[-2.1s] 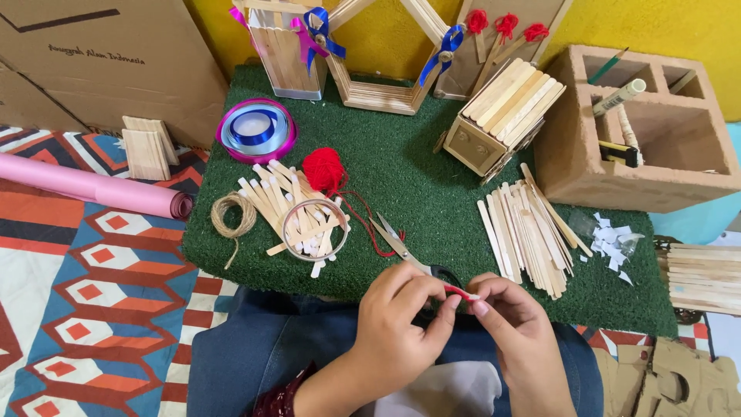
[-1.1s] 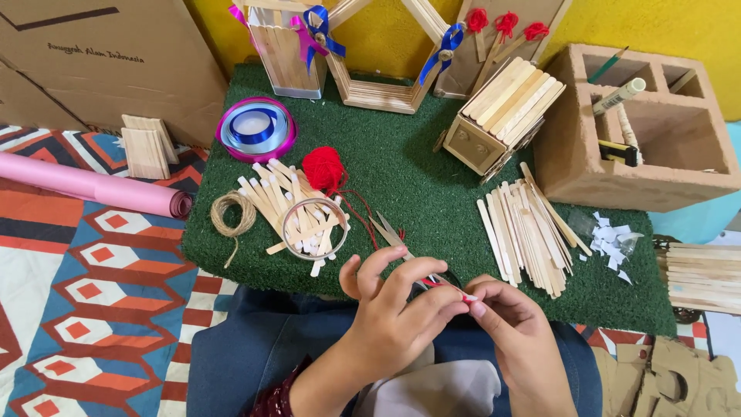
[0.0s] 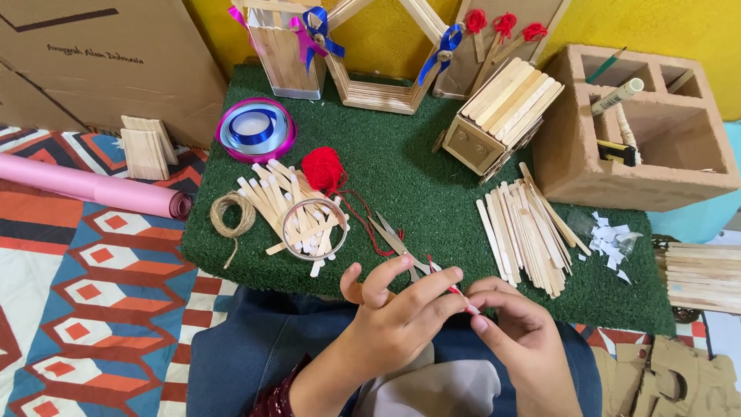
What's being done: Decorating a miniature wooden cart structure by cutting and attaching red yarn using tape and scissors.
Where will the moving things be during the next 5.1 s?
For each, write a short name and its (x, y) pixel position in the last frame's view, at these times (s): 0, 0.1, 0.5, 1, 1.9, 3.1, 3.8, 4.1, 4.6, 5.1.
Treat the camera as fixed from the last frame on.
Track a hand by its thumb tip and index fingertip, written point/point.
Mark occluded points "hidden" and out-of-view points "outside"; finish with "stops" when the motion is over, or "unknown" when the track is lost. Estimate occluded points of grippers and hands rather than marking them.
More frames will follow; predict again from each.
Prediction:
short red yarn piece: (453, 288) (453, 293) (453, 290) (459, 290) (479, 283) (473, 280) (465, 281) (455, 291) (442, 289) (440, 286)
white tape backing strip: (459, 293) (462, 300) (459, 299) (462, 295) (490, 281) (484, 274) (472, 274) (458, 284) (460, 288) (463, 293)
left hand: (451, 304)/(464, 296) (450, 307)/(465, 297) (452, 305)/(472, 303) (459, 308)/(472, 301) (457, 310)/(462, 305) (453, 308)/(460, 303) (448, 300)/(457, 304) (451, 312)/(450, 304) (435, 296)/(435, 293) (406, 291)/(420, 279)
right hand: (475, 326)/(468, 311) (475, 332)/(468, 314) (481, 325)/(478, 322) (483, 321)/(479, 323) (468, 317)/(470, 309) (465, 313)/(467, 307) (474, 316)/(473, 312) (486, 321)/(485, 318) (537, 304)/(534, 300) (635, 257)/(640, 260)

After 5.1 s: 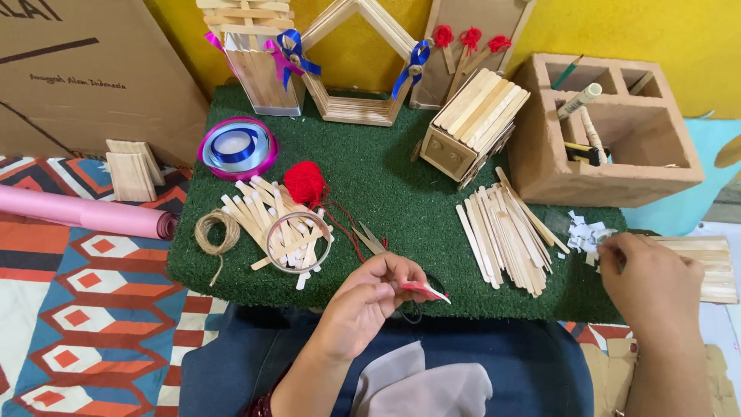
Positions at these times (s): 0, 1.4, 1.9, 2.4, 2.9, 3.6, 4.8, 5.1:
short red yarn piece: (419, 288) (431, 313) (442, 319) (455, 321) (453, 347) (457, 328) (428, 301) (460, 343)
white tape backing strip: (437, 293) (445, 317) (519, 290) (581, 268) stops
left hand: (387, 295)/(400, 282) (429, 319)/(413, 309) (426, 312)/(413, 294) (438, 312)/(425, 294) (440, 334)/(429, 326) (440, 314)/(415, 307) (423, 291)/(424, 287) (461, 332)/(463, 331)
right hand: (609, 251)/(614, 253) (462, 334)/(462, 328) (568, 265)/(565, 259) (613, 264)/(622, 262) outside (488, 350)/(490, 351) (454, 371)/(418, 329) (481, 340)/(473, 315)

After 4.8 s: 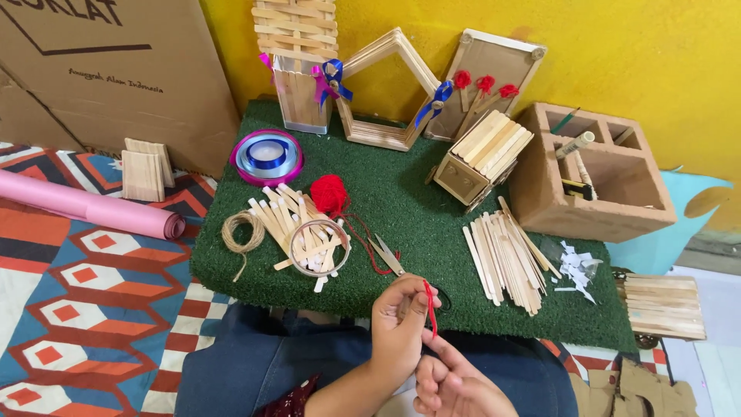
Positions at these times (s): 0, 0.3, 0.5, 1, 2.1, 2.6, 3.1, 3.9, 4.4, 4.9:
short red yarn piece: (431, 308) (461, 342) (470, 349) (481, 337) (435, 328) (441, 291) (439, 245) (444, 190) stops
left hand: (429, 296)/(430, 293) (463, 332)/(465, 330) (469, 339)/(468, 337) (464, 325)/(473, 317) (443, 311)/(438, 306) (434, 280)/(432, 274) (424, 235)/(423, 228) (431, 171)/(432, 169) (430, 179)/(431, 177) (425, 183)/(428, 181)
right hand: (452, 374)/(418, 337) (479, 340)/(473, 318) (481, 337)/(481, 337) (492, 329)/(495, 326) (450, 313)/(431, 297) (458, 304)/(436, 304) (459, 258)/(448, 260) (470, 212)/(467, 206) (448, 213)/(455, 211) (451, 211)/(453, 210)

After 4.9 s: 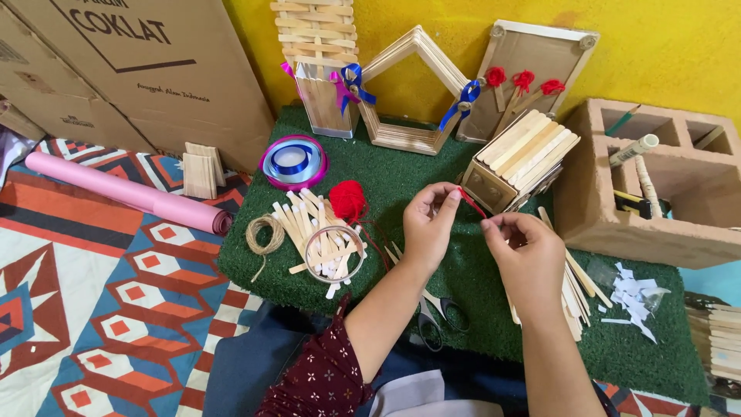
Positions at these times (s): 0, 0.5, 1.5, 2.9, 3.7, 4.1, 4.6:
right hand: (486, 229)/(489, 227) (488, 222)/(492, 221) (491, 218)/(493, 220) (479, 220)/(480, 219) (491, 221)/(490, 218) (500, 218)/(496, 218) (491, 221)/(491, 221)

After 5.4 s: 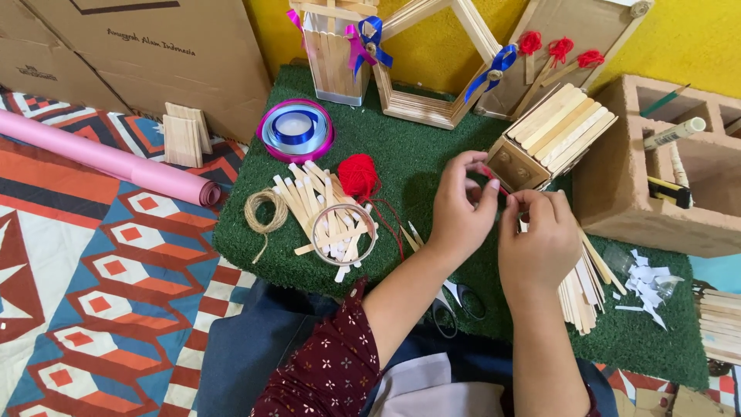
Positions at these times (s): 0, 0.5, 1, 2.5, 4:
short red yarn piece: (500, 189) (504, 189) (506, 186) (514, 190) (520, 217)
left hand: (494, 184)/(485, 156) (485, 172)/(492, 167) (492, 176)/(489, 168) (498, 182)/(506, 172) (507, 204)/(509, 166)
right hand: (516, 196)/(515, 201) (515, 203)/(521, 200) (520, 201)/(524, 203) (528, 215)/(534, 216) (551, 245)/(548, 252)

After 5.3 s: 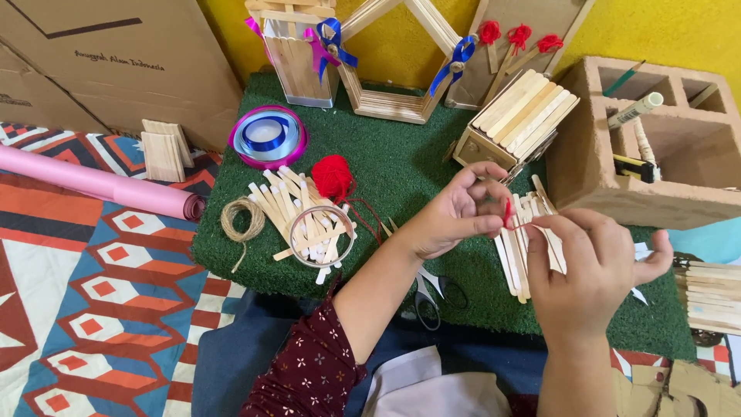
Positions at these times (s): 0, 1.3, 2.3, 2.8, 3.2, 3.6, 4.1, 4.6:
short red yarn piece: (508, 213) (519, 220) (514, 220) (521, 213) (521, 216) (523, 221) (504, 186) (503, 185)
left hand: (496, 228)/(502, 171) (508, 236)/(516, 183) (507, 233)/(512, 180) (511, 227)/(508, 172) (511, 232)/(510, 177) (513, 239)/(513, 182) (485, 191)/(474, 152) (491, 200)/(474, 156)
right hand: (535, 225)/(541, 224) (538, 219)/(537, 215) (520, 218)/(527, 211) (535, 212)/(537, 208) (534, 208)/(536, 206) (574, 191)/(595, 145) (510, 202)/(515, 200) (508, 191)/(514, 187)

